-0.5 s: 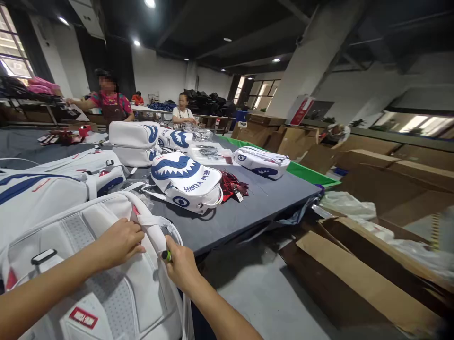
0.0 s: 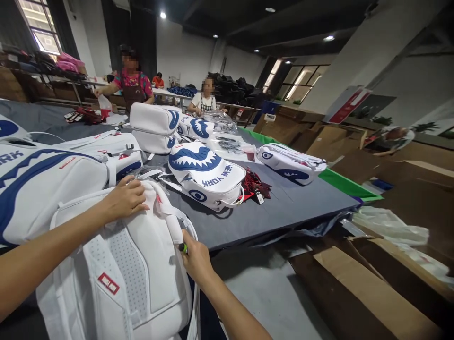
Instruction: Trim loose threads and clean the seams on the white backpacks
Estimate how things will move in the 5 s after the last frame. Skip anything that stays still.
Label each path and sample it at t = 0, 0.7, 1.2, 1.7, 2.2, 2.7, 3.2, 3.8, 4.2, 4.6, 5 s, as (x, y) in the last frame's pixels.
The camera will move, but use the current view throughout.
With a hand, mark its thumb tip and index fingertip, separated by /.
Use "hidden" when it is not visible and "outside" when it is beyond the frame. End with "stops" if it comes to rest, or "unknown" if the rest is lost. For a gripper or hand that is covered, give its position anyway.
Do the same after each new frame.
white shark-print backpack: (121, 264) (124, 263) (124, 257) (122, 245) (126, 234) (125, 231) (123, 228) (123, 221) (125, 216) stops
green pen-shaped thread trimmer: (183, 247) (194, 235) (194, 228) (196, 236) (183, 230) (180, 225) (183, 224) (183, 221) (176, 211) (175, 209) (180, 210)
left hand: (149, 205)/(140, 205) (161, 234)/(154, 230) (161, 234)/(161, 230) (161, 236)/(160, 233) (161, 231)/(162, 236) (159, 231)/(163, 237) (160, 231)/(162, 239) (161, 230)/(162, 238) (161, 230)/(163, 235) (163, 228)/(163, 232) (161, 228)/(162, 235)
right hand: (184, 251)/(178, 241) (186, 233)/(188, 222) (180, 221)/(182, 220) (183, 225)/(185, 232) (168, 224)/(171, 232) (167, 221)/(171, 230) (170, 222)/(173, 230) (168, 221)/(172, 229) (162, 219)/(169, 225) (164, 221)/(171, 225) (167, 220)/(172, 225)

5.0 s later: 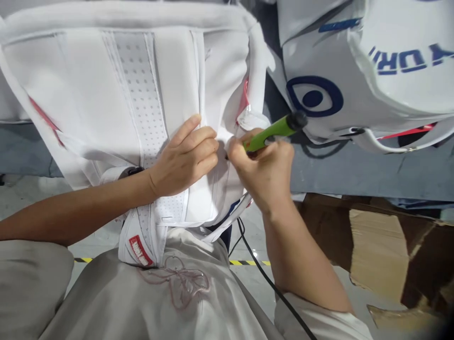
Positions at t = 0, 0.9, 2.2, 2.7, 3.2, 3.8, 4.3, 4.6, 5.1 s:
white shark-print backpack: (142, 109) (152, 151) (187, 210) (172, 208) (167, 211) (182, 205) (185, 202) stops
green pen-shaped thread trimmer: (270, 134) (260, 182) hidden hidden hidden (213, 226) (229, 194) (223, 194) (208, 188)
left hand: (211, 159)/(208, 166) (205, 146)/(191, 116) (187, 152)/(233, 96) (184, 171)/(249, 147) (179, 168)/(235, 136) (185, 157)/(250, 119) (192, 156)/(243, 119) (197, 151)/(236, 110) (194, 155)/(233, 114)
right hand: (226, 144)/(233, 158) (251, 168)/(239, 148) unknown

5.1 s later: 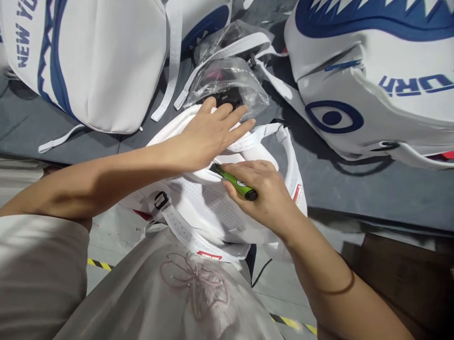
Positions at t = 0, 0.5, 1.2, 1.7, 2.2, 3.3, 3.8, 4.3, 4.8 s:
white shark-print backpack: (213, 194) (212, 193) (216, 194) (217, 195) (217, 195) (203, 206) (204, 205) (196, 200) (199, 198)
green pen-shaped thread trimmer: (234, 181) (233, 183) (234, 181) (235, 179) (233, 179) (193, 176) (180, 171) (177, 173) (175, 171)
left hand: (223, 157)/(256, 125) (219, 148)/(251, 126) (220, 148)/(247, 126) (219, 147)/(247, 126) (218, 148)/(246, 125) (162, 168)/(163, 111) (157, 155)/(170, 112) (152, 154)/(176, 115) (158, 152)/(159, 113)
right hand: (227, 184)/(219, 176) (223, 181)/(218, 176) (225, 178)/(219, 172) (225, 177)/(218, 169) (225, 176)/(218, 168) (180, 177)/(178, 171) (172, 171)/(169, 164) (162, 170)/(162, 162) (163, 168)/(161, 160)

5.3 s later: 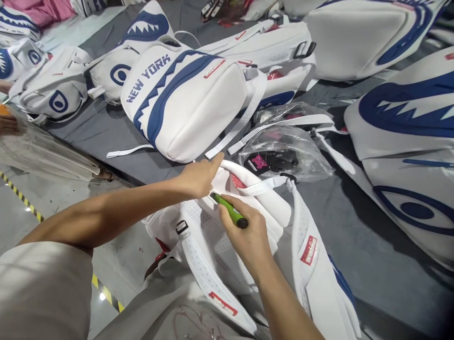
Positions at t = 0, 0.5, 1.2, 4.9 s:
white shark-print backpack: (241, 246) (241, 246) (238, 245) (197, 199)
left hand: (209, 185)/(220, 154) (209, 185)/(221, 155) (210, 185)/(220, 157) (218, 187)/(224, 158)

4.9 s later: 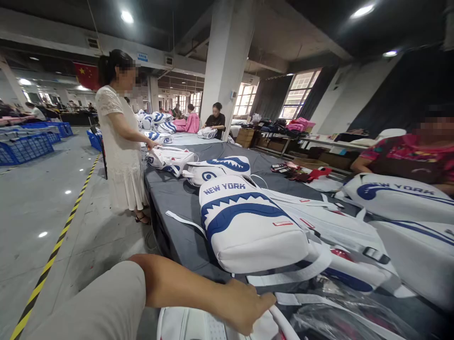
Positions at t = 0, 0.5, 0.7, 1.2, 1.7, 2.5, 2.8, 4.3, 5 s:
white shark-print backpack: (220, 326) outside outside outside outside outside outside outside outside
left hand: (255, 336)/(270, 301) (246, 325)/(265, 292) unknown

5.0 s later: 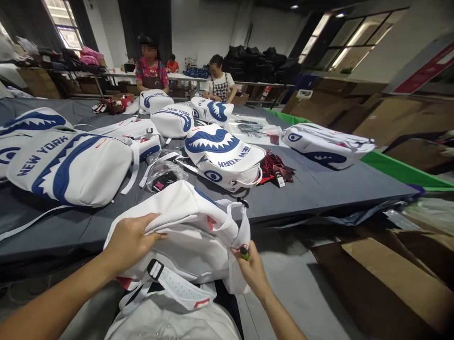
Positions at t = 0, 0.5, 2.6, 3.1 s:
white shark-print backpack: (181, 241) outside (229, 130) (229, 130)
green pen-shaped thread trimmer: (244, 252) (359, 95) (243, 220) (159, 219)
white shark-print backpack: (71, 170) (71, 170) (161, 238) (159, 243)
left hand: (163, 231)/(164, 220) (200, 78)/(188, 56) (103, 180)/(106, 179) (165, 231)/(167, 219)
right hand: (234, 246)/(237, 243) (339, 102)/(351, 83) (232, 216)/(229, 213) (160, 219)/(150, 208)

